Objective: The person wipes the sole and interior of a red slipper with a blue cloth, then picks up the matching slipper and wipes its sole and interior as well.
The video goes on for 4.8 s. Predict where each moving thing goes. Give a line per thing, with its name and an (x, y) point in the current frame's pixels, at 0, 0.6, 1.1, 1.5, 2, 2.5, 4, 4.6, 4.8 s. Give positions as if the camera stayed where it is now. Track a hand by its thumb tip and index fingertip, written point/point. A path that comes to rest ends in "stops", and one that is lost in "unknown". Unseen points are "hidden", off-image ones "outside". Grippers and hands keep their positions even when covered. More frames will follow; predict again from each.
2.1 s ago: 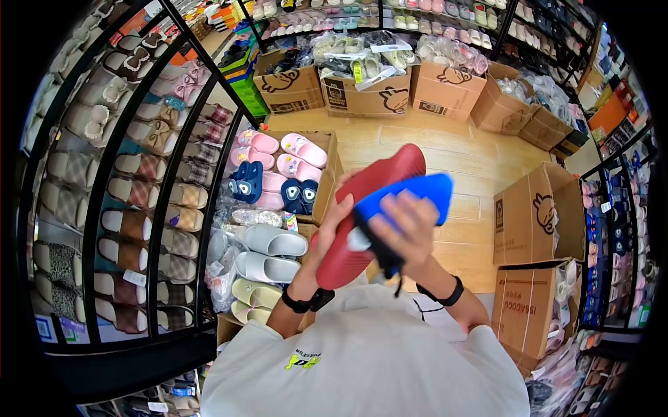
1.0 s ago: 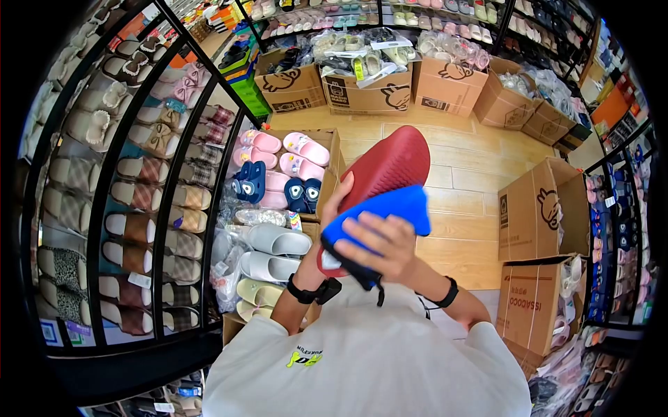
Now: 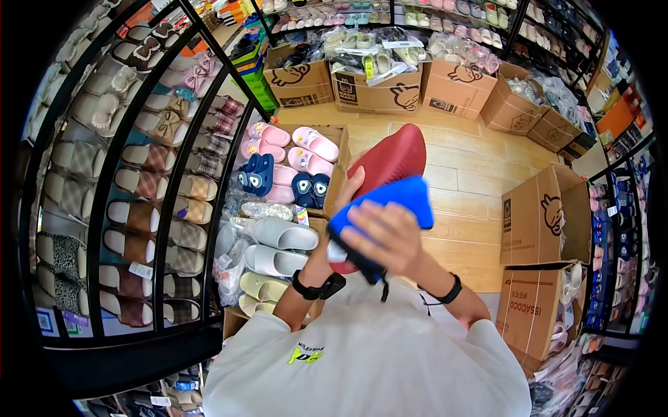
red slipper without tag: (384, 175) (367, 207) (377, 176) (385, 186) (389, 207) (400, 194) (380, 207) (382, 190) (379, 200)
red slipper with yellow-green tag: hidden (330, 187) (332, 188) (333, 189) (417, 226) hidden hidden hidden hidden
blue cloth with black trim: (381, 219) (423, 182) (384, 214) (375, 236) (456, 172) (388, 242) (438, 181) (390, 243) (432, 194)
left hand: (352, 179)/(375, 175) (356, 174)/(381, 167) (343, 174)/(371, 168) (350, 171)/(382, 179) (382, 177)/(398, 162) (382, 174)/(398, 163) (369, 171)/(389, 163) (362, 165)/(391, 167) (365, 172)/(387, 167)
right hand: (359, 248)/(347, 226) (400, 202)/(400, 174) (355, 239)/(350, 215) (363, 258)/(341, 250) (431, 179)/(447, 150) (375, 264)/(356, 259) (407, 206)/(424, 165) (385, 267)/(364, 265) (420, 211)/(410, 196)

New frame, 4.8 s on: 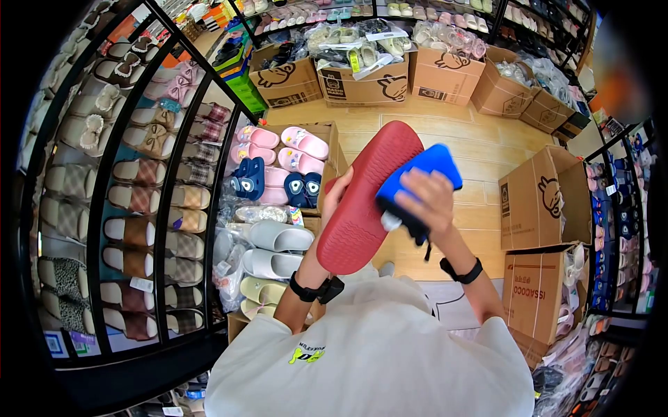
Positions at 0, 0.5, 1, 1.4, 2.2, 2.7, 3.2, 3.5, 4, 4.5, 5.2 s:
red slipper without tag: (365, 198) (382, 188) (375, 206) (359, 193) (373, 214) (388, 217) (385, 212) (407, 202) (388, 206) (407, 200) (428, 218)
red slipper with yellow-green tag: hidden (419, 214) (401, 216) (389, 217) hidden hidden hidden hidden hidden hidden (360, 179)
blue cloth with black trim: (420, 188) (376, 251) (443, 180) (408, 215) (414, 231) (438, 234) (437, 225) (464, 216) (462, 209) (474, 205) (470, 224)
left hand: (348, 171)/(371, 164) (352, 171)/(378, 165) (354, 177)/(378, 174) (336, 169)/(356, 164) (353, 187)/(373, 187) (370, 187)/(393, 193) (365, 200)/(384, 205) (360, 202)/(379, 209) (362, 228)/(371, 232) (383, 220)/(380, 216) (356, 184)/(361, 187)
right hand: (409, 206)/(396, 192) (363, 280)/(343, 272) (426, 190)/(434, 170) (400, 213)/(403, 197) (423, 204)/(416, 205) (467, 210)/(444, 203) (462, 193)/(439, 193) (485, 200)/(464, 193) (488, 210)/(469, 204) (487, 209)/(471, 204) (488, 199)/(474, 195)

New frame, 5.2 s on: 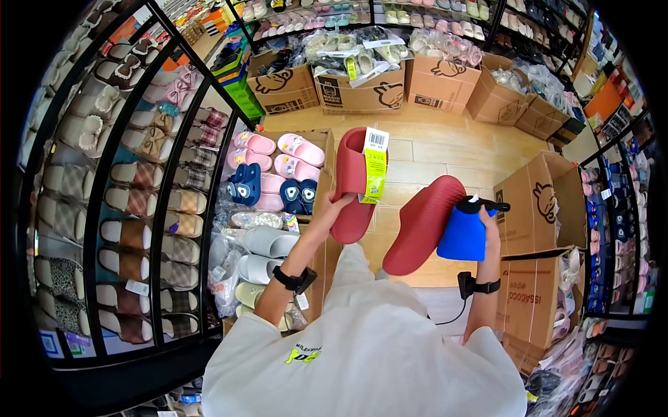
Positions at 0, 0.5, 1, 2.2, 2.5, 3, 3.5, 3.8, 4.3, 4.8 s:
red slipper without tag: (423, 224) (406, 235) (397, 235) (453, 204) (458, 206) (460, 194) (414, 215) (404, 187) (384, 192) (403, 157)
red slipper with yellow-green tag: (356, 186) (349, 174) (354, 169) (386, 209) (388, 214) (392, 227) (360, 190) (352, 185) (338, 173) (361, 165)
blue cloth with black trim: (464, 230) (449, 242) (438, 251) (489, 231) (493, 235) (483, 225) (450, 231) (441, 215) (421, 221) (417, 204)
left hand: (352, 191)/(356, 194) (352, 191)/(350, 185) (360, 181)/(361, 179) (364, 229)/(370, 203) (359, 223)/(371, 197) (360, 228)/(373, 205) (354, 214)/(357, 201) (340, 191)/(350, 189) (330, 178)/(339, 177) (355, 184)/(364, 177)
right hand: (482, 206)/(468, 202) (456, 232)/(436, 217) (436, 247)/(422, 230) (514, 214)/(505, 202) (521, 219)/(512, 205) (505, 207)/(497, 198) (457, 214)/(451, 197) (442, 199)/(437, 180) (435, 203)/(423, 199) (418, 186)/(414, 185)

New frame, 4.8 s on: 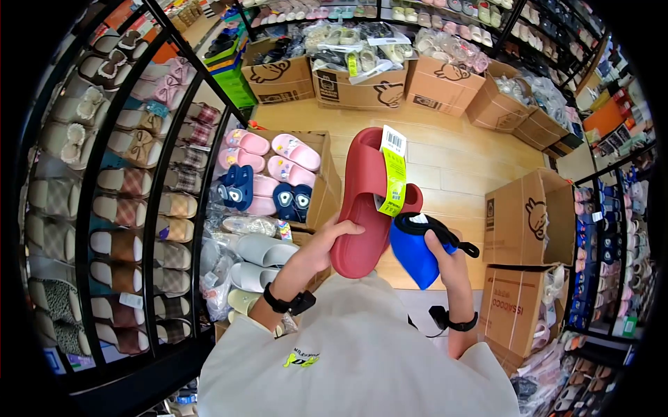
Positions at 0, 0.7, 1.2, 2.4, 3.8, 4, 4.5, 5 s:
red slipper without tag: (412, 198) (371, 215) hidden (314, 232) (329, 232) (321, 235) (317, 186) hidden
red slipper with yellow-green tag: (367, 202) (360, 187) (336, 185) (332, 199) (331, 196) (330, 197) (327, 200) (335, 198)
blue cloth with black trim: (421, 248) (383, 241) (367, 242) (377, 225) (375, 189) (365, 198) (353, 222) (342, 233)
left hand: (361, 226)/(369, 211) (349, 220)/(360, 187) (324, 221)/(329, 178) (277, 225)/(322, 212) (297, 242)/(307, 190) (300, 248)/(314, 195) stops
right hand: (424, 232)/(419, 225) (378, 247)/(378, 225) (363, 240)/(365, 223) (387, 197)/(380, 183) (359, 201)/(358, 176) (334, 213)/(345, 186) (327, 235)/(326, 215) (315, 252)/(312, 233)

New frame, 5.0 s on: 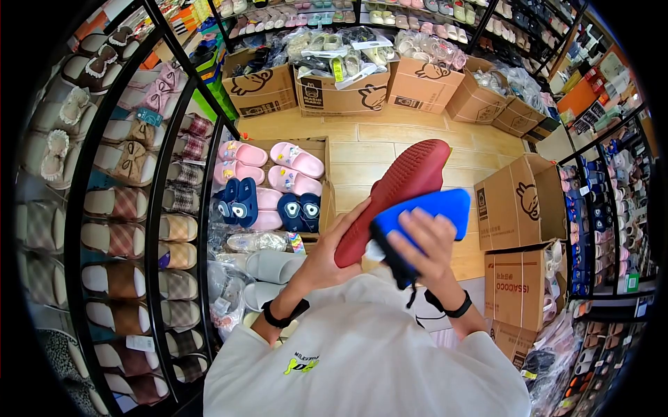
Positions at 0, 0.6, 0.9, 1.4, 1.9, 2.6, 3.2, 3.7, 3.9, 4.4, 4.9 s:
red slipper without tag: hidden hidden hidden (375, 241) (374, 221) (372, 193) (418, 234) (452, 268) (464, 280) (464, 323) hidden
red slipper with yellow-green tag: (391, 196) (398, 191) (385, 195) (383, 192) (377, 201) (393, 195) (416, 195) (469, 227) (464, 255) (488, 281) (502, 290)
blue cloth with black trim: (419, 227) (405, 232) (428, 213) (422, 208) (430, 197) (396, 232) (427, 234) (467, 272) (515, 268) (519, 307) (520, 325)
left hand: (355, 258)/(368, 199) (363, 250)/(371, 192) (360, 253)/(369, 195) (357, 254)/(365, 196) (354, 258)/(361, 201) (355, 260)/(363, 205) (372, 262)/(388, 205) (417, 281)/(446, 229) (424, 297)/(455, 246) (443, 326)/(477, 282) (455, 332)/(487, 291)
right hand: (388, 253)/(388, 233) (387, 252)/(374, 233) (400, 227)/(402, 204) (398, 227)/(396, 204) (406, 212)/(409, 187) (379, 252)/(362, 239) (407, 250)/(398, 233) (448, 283)/(439, 271) (488, 274)/(507, 254) (502, 319)/(506, 305) (504, 336)/(507, 323)

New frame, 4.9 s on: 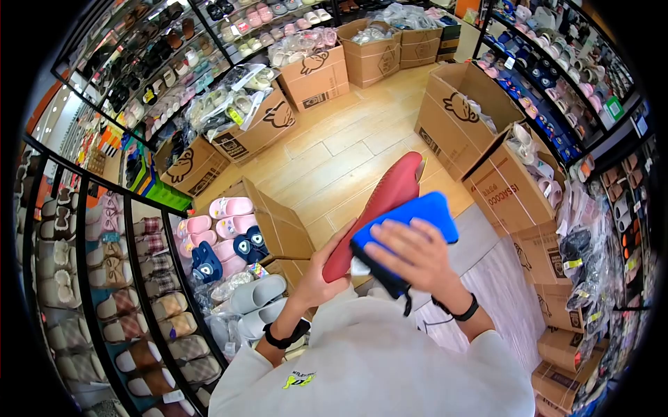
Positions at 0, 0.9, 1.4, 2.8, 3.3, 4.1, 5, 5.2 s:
red slipper without tag: hidden hidden (376, 240) (370, 269) (379, 292) (361, 270) (374, 282) (406, 273)
red slipper with yellow-green tag: (376, 211) (382, 208) (378, 205) (369, 237) (360, 244) (348, 232) (392, 251) (423, 252)
blue cloth with black trim: (404, 236) (420, 222) (442, 243) (417, 256) (411, 261) (402, 262) (438, 268) (465, 271)
left hand: (347, 277)/(353, 222) (357, 269)/(364, 218) (355, 259)/(355, 212) (368, 235)/(380, 247) (352, 245)/(376, 245) (339, 234)/(360, 231) (372, 231)/(393, 246) (369, 270)/(383, 281)
right hand: (390, 258)/(372, 243) (391, 251)/(390, 227) (467, 229)/(432, 210) (439, 232)/(412, 205) (435, 236)/(410, 215) (427, 249)/(394, 228) (448, 245)/(439, 228) (484, 244)/(473, 239)

